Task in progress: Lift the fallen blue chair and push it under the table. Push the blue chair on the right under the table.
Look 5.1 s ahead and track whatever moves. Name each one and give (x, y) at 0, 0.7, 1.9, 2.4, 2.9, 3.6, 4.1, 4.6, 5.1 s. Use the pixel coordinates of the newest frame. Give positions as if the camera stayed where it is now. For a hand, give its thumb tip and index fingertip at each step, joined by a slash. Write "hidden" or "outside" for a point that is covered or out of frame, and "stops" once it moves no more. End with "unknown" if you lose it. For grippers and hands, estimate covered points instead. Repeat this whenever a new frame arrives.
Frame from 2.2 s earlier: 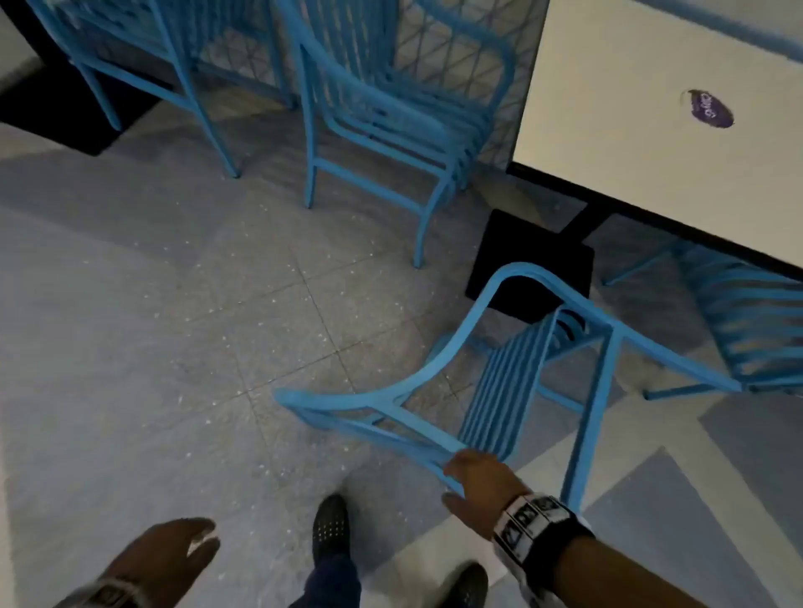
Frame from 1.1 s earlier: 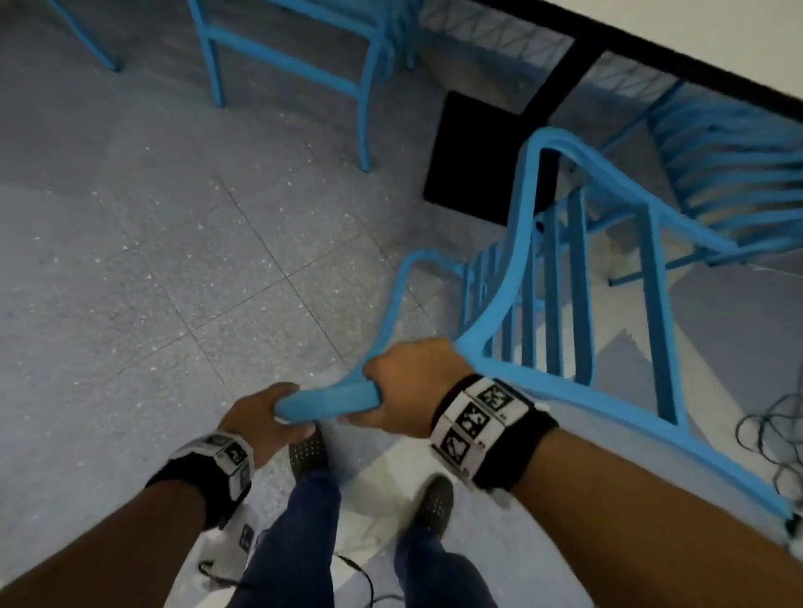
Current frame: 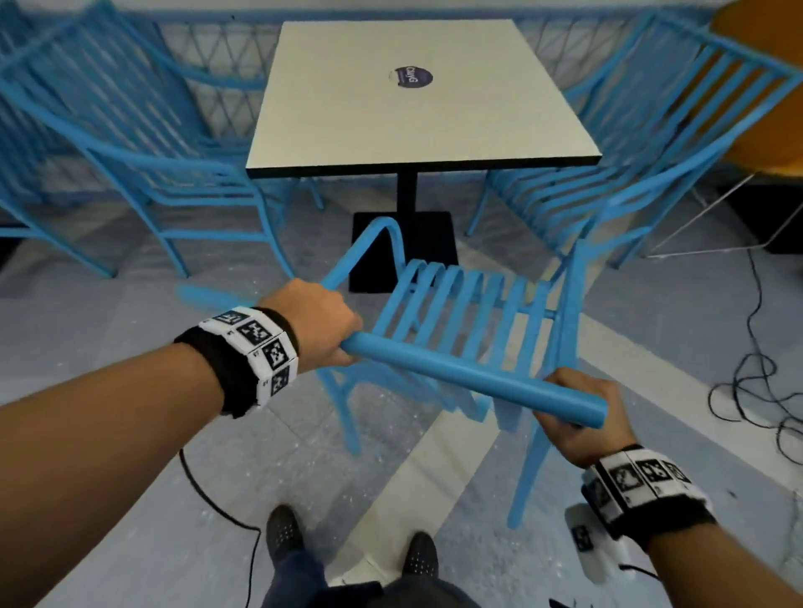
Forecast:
blue slatted armchair: (452, 338) (426, 367) (417, 379) (420, 344) (420, 311) (415, 306) (411, 313) stops
left hand: (361, 354)/(345, 337) (420, 439)/(408, 419) (315, 475)/(293, 457) (347, 405)/(337, 400) (346, 330)/(342, 328) (362, 333)/(341, 312) unknown
right hand: (534, 405)/(547, 406) (577, 477)/(571, 445) (487, 494)/(534, 488) (519, 405)/(549, 392) (503, 328)/(528, 323) (492, 337)/(507, 305) unknown

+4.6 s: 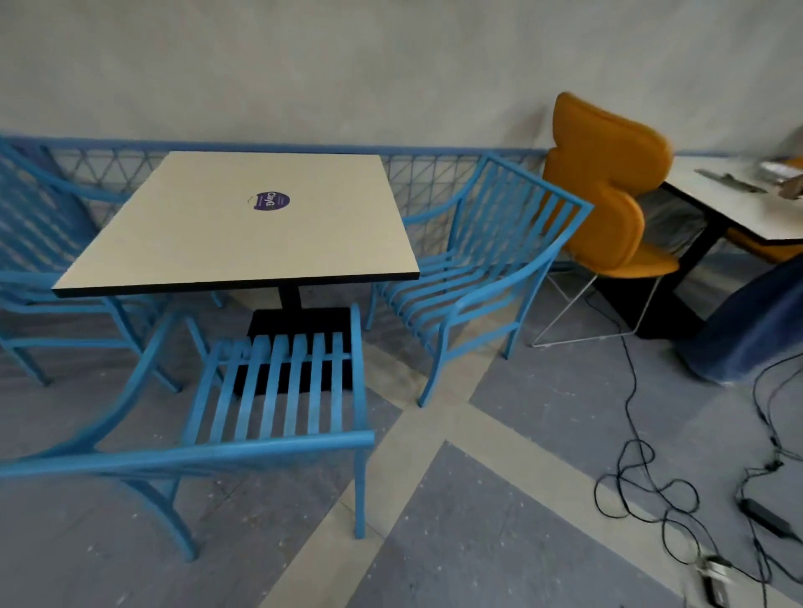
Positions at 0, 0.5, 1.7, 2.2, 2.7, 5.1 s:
blue slatted armchair: (470, 270) (470, 270) (470, 270) (470, 270) (490, 264) (438, 303)

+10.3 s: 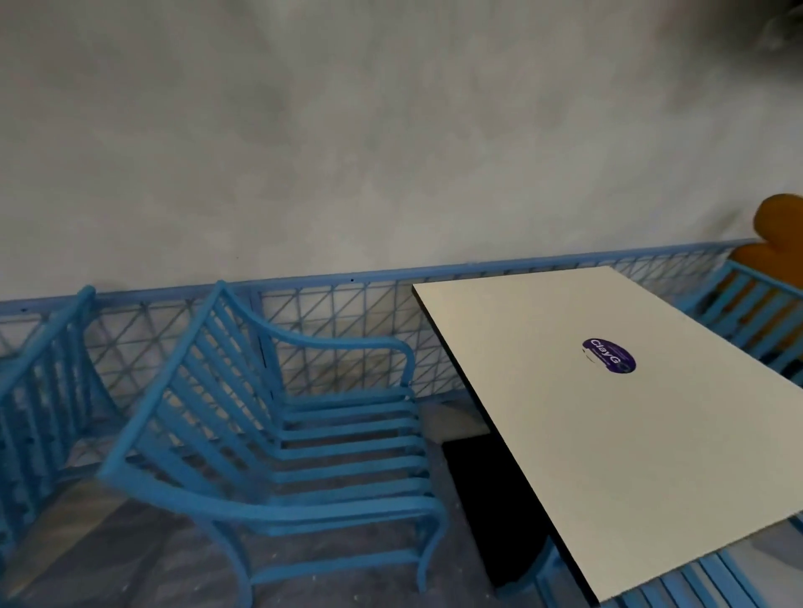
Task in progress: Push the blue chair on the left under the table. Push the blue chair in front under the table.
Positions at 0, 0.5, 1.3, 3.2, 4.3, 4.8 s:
blue slatted armchair: (282, 445) (282, 445) (279, 451) (349, 449) stops

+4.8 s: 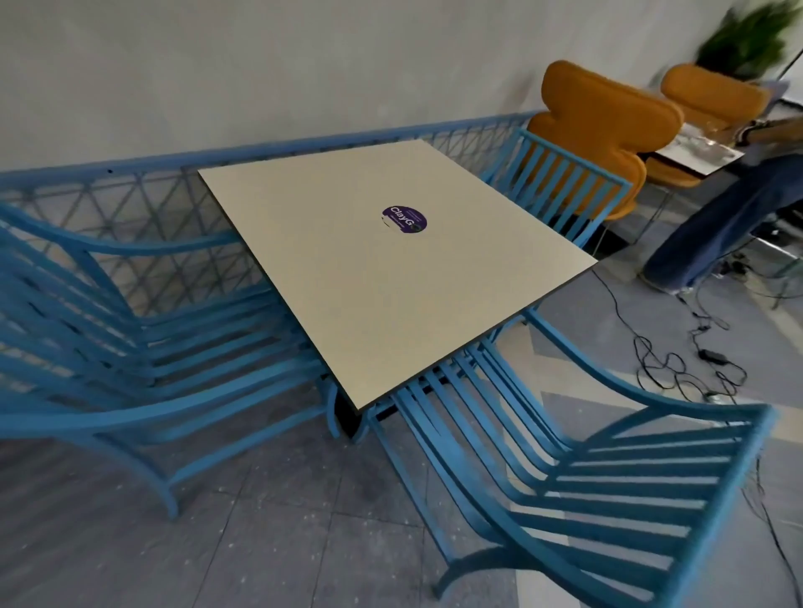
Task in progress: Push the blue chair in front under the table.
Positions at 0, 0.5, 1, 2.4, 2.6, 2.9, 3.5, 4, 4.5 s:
blue slatted armchair: (527, 464) (527, 464) (527, 464) (527, 464) (527, 464) (527, 464) (520, 453) (514, 449) (503, 432)

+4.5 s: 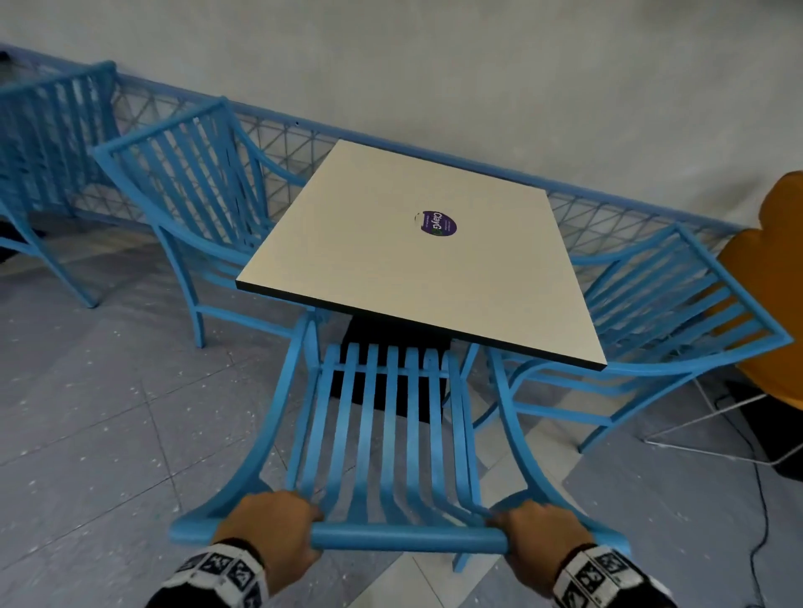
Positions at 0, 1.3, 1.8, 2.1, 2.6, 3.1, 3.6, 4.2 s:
blue slatted armchair: (383, 451) (417, 426) (409, 412) (398, 409) (397, 409) (394, 412) (396, 416) (401, 405)
left hand: (322, 548)/(319, 531) (408, 471)/(413, 465) (374, 444)/(383, 441) (363, 433)/(374, 430) (359, 431)/(368, 428) (349, 434)/(361, 431) (357, 431)/(365, 429) (356, 402)/(362, 399)
right hand: (504, 540)/(486, 532) (562, 481)/(552, 475) (526, 445)/(520, 442) (513, 436)/(505, 434) (507, 440)/(500, 434) (498, 457)/(490, 450) (502, 456)/(499, 452) (498, 431)/(493, 431)

